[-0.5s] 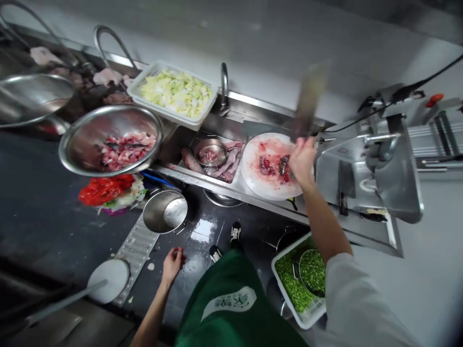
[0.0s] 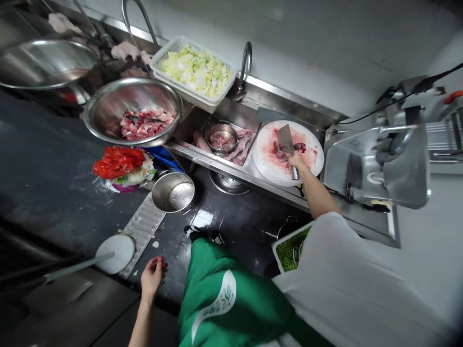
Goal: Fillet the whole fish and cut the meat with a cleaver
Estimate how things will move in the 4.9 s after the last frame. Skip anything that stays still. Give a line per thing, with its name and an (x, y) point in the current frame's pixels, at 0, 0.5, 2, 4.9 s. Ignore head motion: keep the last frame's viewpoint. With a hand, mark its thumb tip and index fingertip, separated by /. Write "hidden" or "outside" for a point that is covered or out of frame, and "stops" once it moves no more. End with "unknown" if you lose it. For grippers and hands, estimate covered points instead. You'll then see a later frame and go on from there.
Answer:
steel cleaver: (287, 141) (286, 137) (323, 168) hidden
bloody fish chunks: (281, 152) (281, 152) (301, 152) hidden
left hand: (164, 255)/(162, 259) (199, 213)/(197, 215) (279, 175)/(284, 170) unknown
right hand: (286, 154)/(287, 155) (287, 153)/(288, 152) (324, 176)/(324, 176) unknown

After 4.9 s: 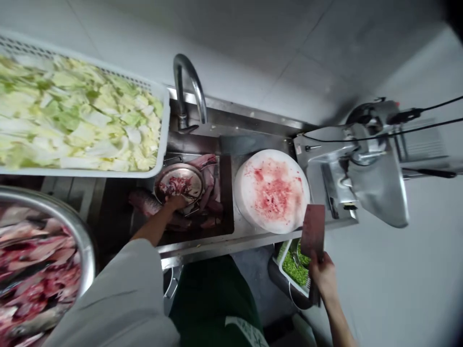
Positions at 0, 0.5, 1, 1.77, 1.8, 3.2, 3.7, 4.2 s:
steel cleaver: hidden (273, 193) (302, 198) (233, 178) (238, 181) (302, 209) (285, 196) (270, 189)
bloody fish chunks: hidden (70, 235) (39, 258) outside stops

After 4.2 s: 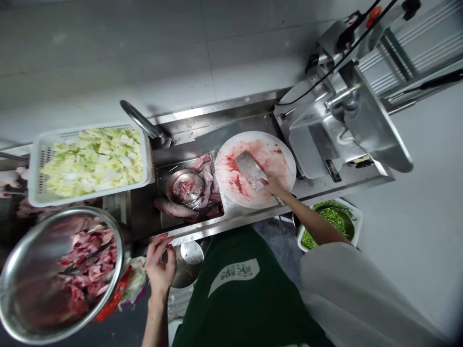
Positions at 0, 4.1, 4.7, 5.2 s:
steel cleaver: (251, 171) hidden hidden (209, 190)
left hand: (170, 245)/(173, 239) (187, 165)/(192, 169) (176, 171)/(178, 165) (202, 187)/(208, 185)
right hand: (264, 177)/(266, 177) (192, 176)/(190, 170) (192, 170)/(192, 168) (218, 197)/(217, 198)

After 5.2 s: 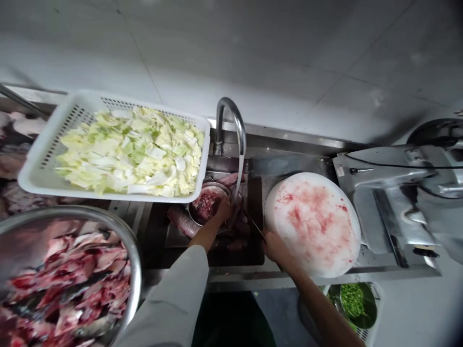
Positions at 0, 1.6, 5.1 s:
large scaly fish: (184, 224) (184, 224) (205, 228)
left hand: (233, 211)/(239, 209) (243, 177)/(249, 179) (191, 230)/(194, 220)
right hand: (266, 240)/(261, 239) (237, 187)/(234, 189) unknown

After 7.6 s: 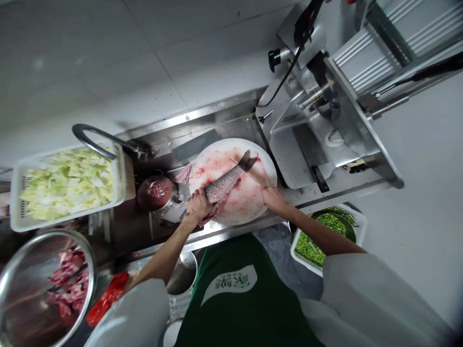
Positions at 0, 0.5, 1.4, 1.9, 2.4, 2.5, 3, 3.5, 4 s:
steel cleaver: (253, 177) (240, 183) (250, 160) (223, 179) (258, 166) (265, 171) (271, 187) (275, 194) (277, 194)
large scaly fish: (224, 184) (216, 190) (206, 177) (208, 175) (217, 172) (223, 172) (218, 174) (218, 177) (225, 183)
left hand: (213, 200)/(204, 193) (203, 216)/(191, 198) (191, 199)/(200, 209) (201, 206)/(187, 189) (225, 201)/(207, 188) (229, 203)/(215, 187) (208, 187)/(222, 183) (214, 181)/(225, 176) (219, 187)/(221, 179)
right hand: (267, 191)/(263, 187) (257, 195)/(253, 191) (265, 175)/(262, 170) (241, 191)/(239, 186) (267, 183)/(267, 182) (273, 188)/(274, 190) (278, 206)/(277, 209) (281, 214)/(279, 217) (281, 213)/(279, 218)

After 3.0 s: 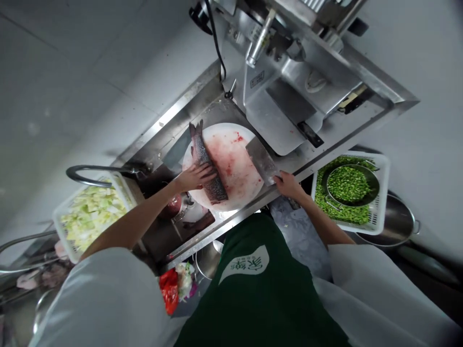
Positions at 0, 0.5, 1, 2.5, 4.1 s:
steel cleaver: (262, 161) (267, 167) (269, 166) (247, 158) (235, 154)
large scaly fish: (207, 168) (209, 170) (217, 174) (212, 192) (211, 196)
left hand: (202, 183)/(214, 174) (206, 175)/(216, 167) (211, 180)/(212, 171) (234, 192)/(235, 181) (242, 190)/(238, 178)
right hand: (274, 178)/(274, 181) (279, 185)/(278, 188) (279, 184)/(278, 189) (259, 172)/(261, 175) (248, 165)/(250, 165)

